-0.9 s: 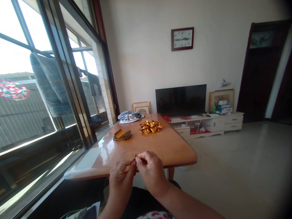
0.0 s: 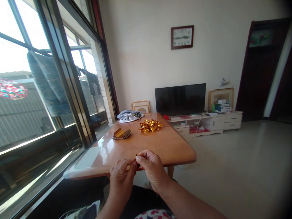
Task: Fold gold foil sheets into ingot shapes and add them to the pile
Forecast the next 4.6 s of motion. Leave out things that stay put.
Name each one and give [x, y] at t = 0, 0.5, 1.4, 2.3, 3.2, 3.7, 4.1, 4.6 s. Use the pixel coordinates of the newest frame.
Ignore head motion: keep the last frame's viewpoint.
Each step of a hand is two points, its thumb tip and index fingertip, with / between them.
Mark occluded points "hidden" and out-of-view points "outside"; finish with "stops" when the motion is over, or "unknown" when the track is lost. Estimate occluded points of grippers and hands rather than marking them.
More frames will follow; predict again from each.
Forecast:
folded gold foil ingot: [137, 163] [139, 169] [141, 173] [142, 176] [146, 171] [147, 169] [150, 166] [149, 160]
left hand: [137, 164]/[138, 163] [140, 163]/[141, 165] [143, 163]/[141, 170] [142, 166]/[140, 174] [143, 170]/[144, 174] [141, 170]/[143, 168] [145, 168]/[146, 174] [144, 166]/[146, 168]
right hand: [138, 157]/[139, 159] [144, 153]/[143, 157] [141, 158]/[142, 162] [144, 162]/[144, 164] [149, 156]/[151, 161] [152, 155]/[154, 160] [156, 154]/[157, 160] [157, 153]/[155, 154]

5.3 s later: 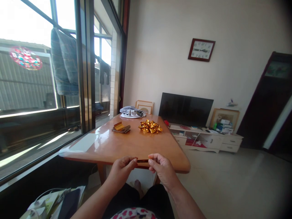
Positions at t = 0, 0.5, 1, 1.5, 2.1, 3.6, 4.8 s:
left hand: [139, 160]/[139, 163] [138, 162]/[139, 160] [135, 160]/[135, 157] [136, 161]/[136, 156] [135, 161]/[136, 156] [134, 162]/[137, 156] [134, 163]/[138, 160]
right hand: [149, 159]/[149, 159] [148, 164]/[147, 160] [147, 162]/[145, 160] [146, 163]/[144, 157] [146, 163]/[143, 157] [144, 164]/[141, 158] [143, 166]/[140, 164]

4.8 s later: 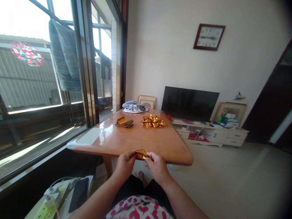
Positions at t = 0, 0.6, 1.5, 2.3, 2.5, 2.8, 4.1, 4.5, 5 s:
left hand: [138, 156]/[142, 153] [138, 155]/[141, 154] [138, 156]/[143, 155] [143, 155]/[140, 156] [143, 155]/[139, 156] [143, 156]/[139, 156] [133, 147]/[138, 152] [137, 148]/[142, 154] [135, 147]/[141, 147]

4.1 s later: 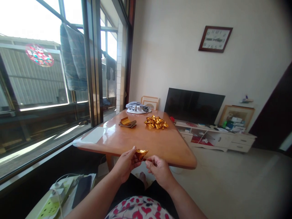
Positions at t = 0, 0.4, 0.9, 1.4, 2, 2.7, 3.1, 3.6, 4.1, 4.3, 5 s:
left hand: [137, 147]/[141, 152] [141, 148]/[145, 155] [139, 147]/[144, 147] [141, 149]/[145, 150] [142, 150]/[145, 154] [144, 150]/[146, 154] [142, 150]/[144, 153] [141, 150]/[144, 154] [141, 150]/[143, 154] [137, 146]/[140, 149] [141, 152]/[143, 146]

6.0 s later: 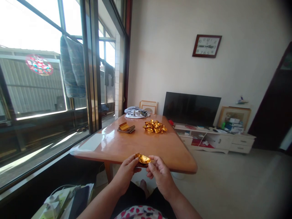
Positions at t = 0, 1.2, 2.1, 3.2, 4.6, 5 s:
folded gold foil ingot: [144, 160] [146, 165] [145, 164] [144, 161] [151, 170] [151, 169]
left hand: [140, 158]/[144, 156] [150, 176]/[147, 157] [148, 172]/[149, 155] [146, 165]/[146, 154] [147, 176]/[150, 158] [146, 175]/[150, 158]
right hand: [151, 163]/[149, 159] [147, 169]/[151, 154] [153, 160]/[146, 166] [145, 168]/[143, 165] [152, 161]/[153, 168] [152, 162]/[154, 168]

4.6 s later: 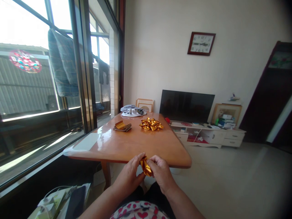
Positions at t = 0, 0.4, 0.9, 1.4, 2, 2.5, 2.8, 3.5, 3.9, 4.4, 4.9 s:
folded gold foil ingot: [146, 167] [146, 166] [145, 165] [144, 164] [144, 164] [144, 165] [143, 163] [144, 166] [141, 166] [142, 163] [141, 160]
left hand: [143, 173]/[145, 155] [141, 172]/[145, 155] [141, 171]/[143, 154] [141, 170]/[140, 151] [143, 171]/[143, 155] [143, 171]/[143, 157] [142, 170]/[141, 154] [140, 161]/[141, 156] [137, 163]/[139, 163] [137, 162]/[139, 159] [138, 162]/[140, 155]
right hand: [147, 158]/[149, 165] [147, 159]/[149, 165] [149, 159]/[151, 167] [148, 159]/[151, 168] [147, 160]/[151, 168] [148, 160]/[150, 168] [148, 161]/[150, 169] [149, 164]/[151, 171] [147, 164]/[146, 167] [148, 163]/[148, 166] [149, 164]/[146, 163]

